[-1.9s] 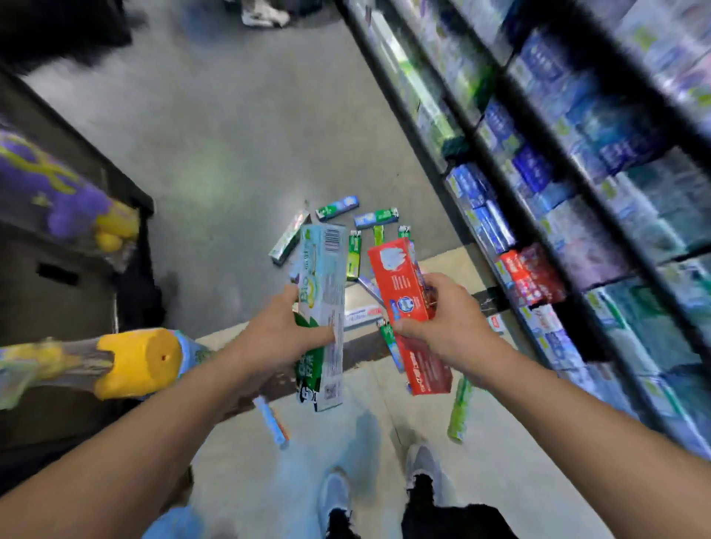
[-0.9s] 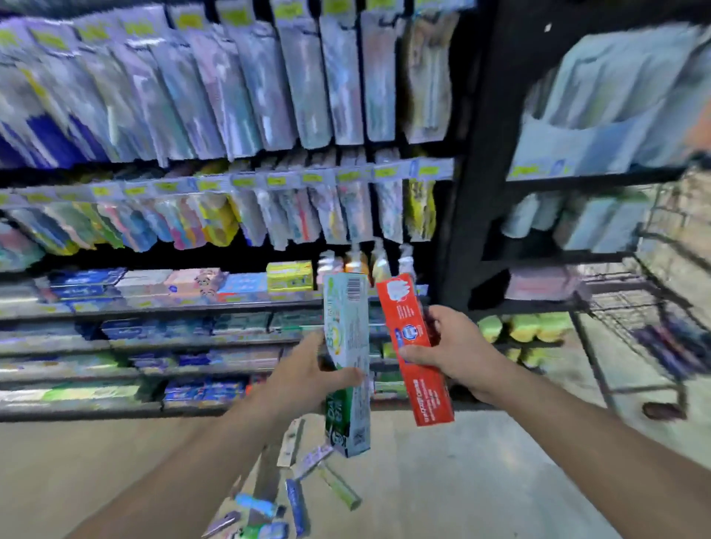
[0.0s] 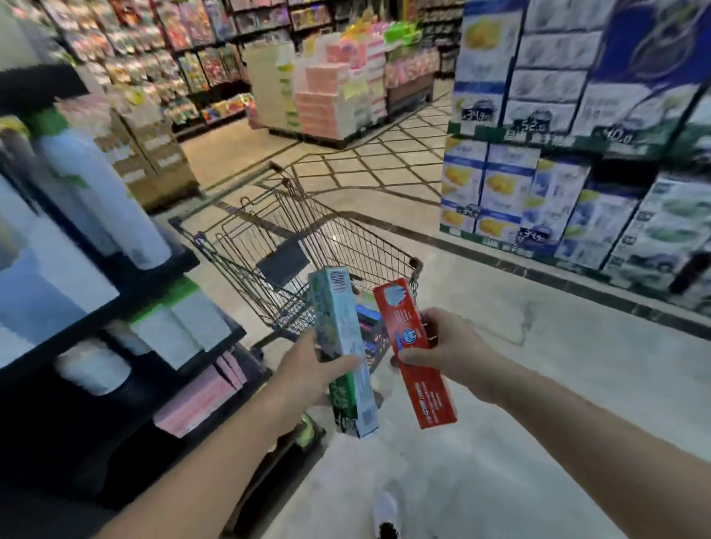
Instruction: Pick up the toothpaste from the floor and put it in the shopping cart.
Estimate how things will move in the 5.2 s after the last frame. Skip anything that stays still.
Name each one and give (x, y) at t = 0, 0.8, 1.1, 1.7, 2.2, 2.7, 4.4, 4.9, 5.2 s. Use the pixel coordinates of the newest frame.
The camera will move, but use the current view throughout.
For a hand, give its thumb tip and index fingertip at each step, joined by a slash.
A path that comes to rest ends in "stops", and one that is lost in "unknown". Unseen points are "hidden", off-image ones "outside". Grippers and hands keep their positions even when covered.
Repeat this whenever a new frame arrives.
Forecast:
pale teal and green toothpaste box: (344, 351) (341, 218) (342, 232) (354, 314) (360, 319) (353, 286) hidden hidden hidden
red Colgate toothpaste box: (414, 353) (377, 225) (374, 236) (377, 285) (382, 296) (372, 263) hidden hidden hidden
left hand: (362, 351)/(341, 328) (350, 230)/(340, 224) (352, 237)/(334, 238) (362, 307)/(342, 323) (368, 311)/(349, 328) (339, 264)/(325, 282) outside unknown
right hand: (395, 354)/(408, 328) (366, 226)/(373, 218) (370, 239)/(371, 233) (377, 287)/(377, 283) (380, 296)/(381, 294) (354, 257)/(360, 259) outside unknown

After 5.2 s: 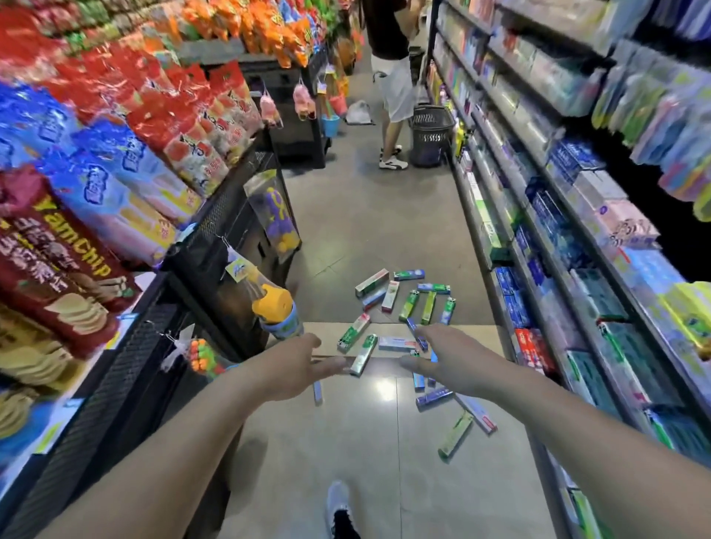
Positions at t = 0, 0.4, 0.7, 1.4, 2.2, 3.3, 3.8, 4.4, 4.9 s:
green and white Darlie toothpaste box: (363, 355) (363, 355) (363, 355) (363, 355) (366, 350) (401, 256) (426, 165) (608, 292) hidden
dark blue Yunnan Baiyao toothpaste box: (434, 398) (434, 398) (434, 398) (434, 398) (434, 394) (439, 282) (467, 210) (665, 405) hidden
left hand: (353, 359)/(324, 353) (348, 268)/(335, 264) (376, 250)/(361, 253) (395, 300)/(384, 299) (373, 352)/(365, 351) (405, 264)/(400, 259) (430, 184)/(434, 172) (605, 319)/(636, 301) unknown
right hand: (397, 358)/(411, 325) (379, 273)/(399, 262) (399, 258)/(417, 262) (435, 316)/(447, 326) (429, 391)/(441, 397) (432, 286)/(445, 285) (463, 222)/(475, 214) (652, 406)/(689, 428) unknown

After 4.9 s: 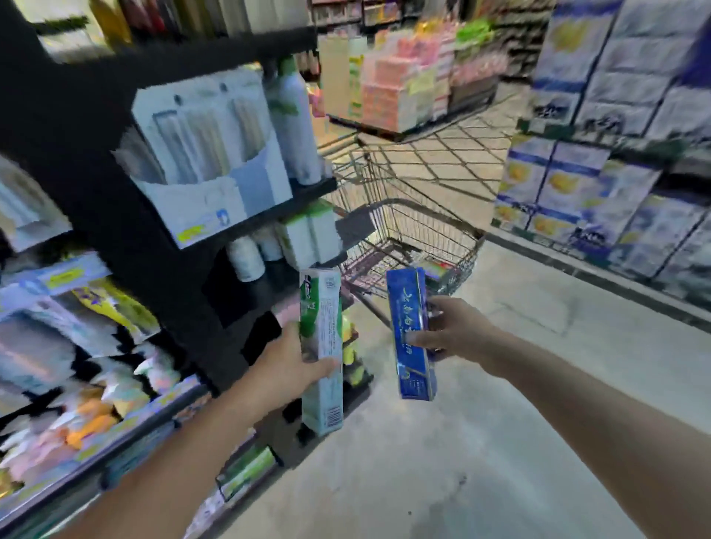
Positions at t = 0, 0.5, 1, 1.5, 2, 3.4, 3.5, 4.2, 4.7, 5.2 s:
green and white Darlie toothpaste box: (322, 350) (426, 257) (457, 208) (458, 185) (421, 189) (430, 263) (430, 260) (434, 263) (434, 263) hidden
dark blue Yunnan Baiyao toothpaste box: (411, 333) (505, 261) (522, 215) (505, 186) (461, 197) (438, 263) (437, 260) (441, 254) (441, 254) hidden
left hand: (341, 360)/(316, 333) (438, 266)/(425, 250) (466, 214)/(455, 207) (465, 192)/(453, 187) (427, 195)/(416, 193) (435, 263)/(419, 270) (433, 261)/(418, 269) (400, 186)/(380, 202) (433, 228)/(402, 264) (633, 420)/outside
right hand: (404, 340)/(408, 323) (499, 260)/(505, 251) (517, 210)/(524, 208) (501, 185)/(502, 182) (461, 200)/(460, 194) (440, 264)/(439, 264) (441, 262)/(440, 262) (414, 176)/(401, 181) (430, 201)/(393, 202) (509, 378)/(441, 389)

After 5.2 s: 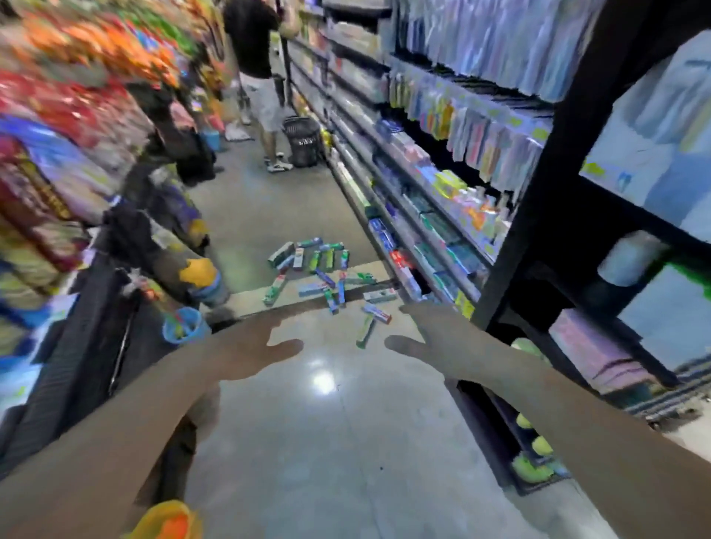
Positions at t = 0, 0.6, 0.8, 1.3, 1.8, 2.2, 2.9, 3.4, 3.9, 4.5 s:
pink and green Darlie toothpaste box: (274, 289) (274, 289) (274, 289) (274, 289) (274, 289) (274, 289) (274, 289) (277, 290) (275, 278) (266, 177)
green and blue Darlie toothpaste box: (330, 300) (330, 300) (330, 300) (330, 300) (330, 300) (330, 300) (330, 300) (328, 299) (324, 280) (302, 176)
left hand: (313, 336)/(293, 323) (292, 245)/(272, 245) (287, 230)/(268, 231) (243, 195)/(228, 202) (255, 178)/(246, 181) (276, 173)/(268, 178) (290, 260)/(281, 261) (285, 289)/(273, 282) (281, 275)/(273, 270) (271, 172)/(263, 168)
right hand: (388, 338)/(406, 306) (340, 227)/(346, 233) (330, 220)/(338, 220) (288, 194)/(301, 193) (296, 180)/(309, 180) (308, 176)/(320, 181) (315, 263)/(324, 262) (319, 297)/(329, 293) (318, 276)/(326, 273) (295, 172)/(304, 170)

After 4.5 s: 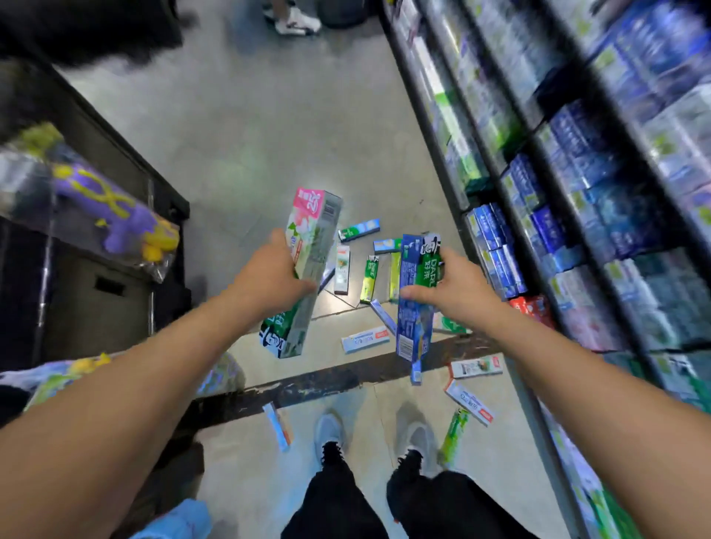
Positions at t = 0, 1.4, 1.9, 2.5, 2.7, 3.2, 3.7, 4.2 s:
pink and green Darlie toothpaste box: (300, 272) outside hidden hidden hidden hidden hidden outside
green and blue Darlie toothpaste box: (417, 297) hidden hidden hidden hidden hidden hidden outside
left hand: (319, 284)/(293, 250) outside unknown

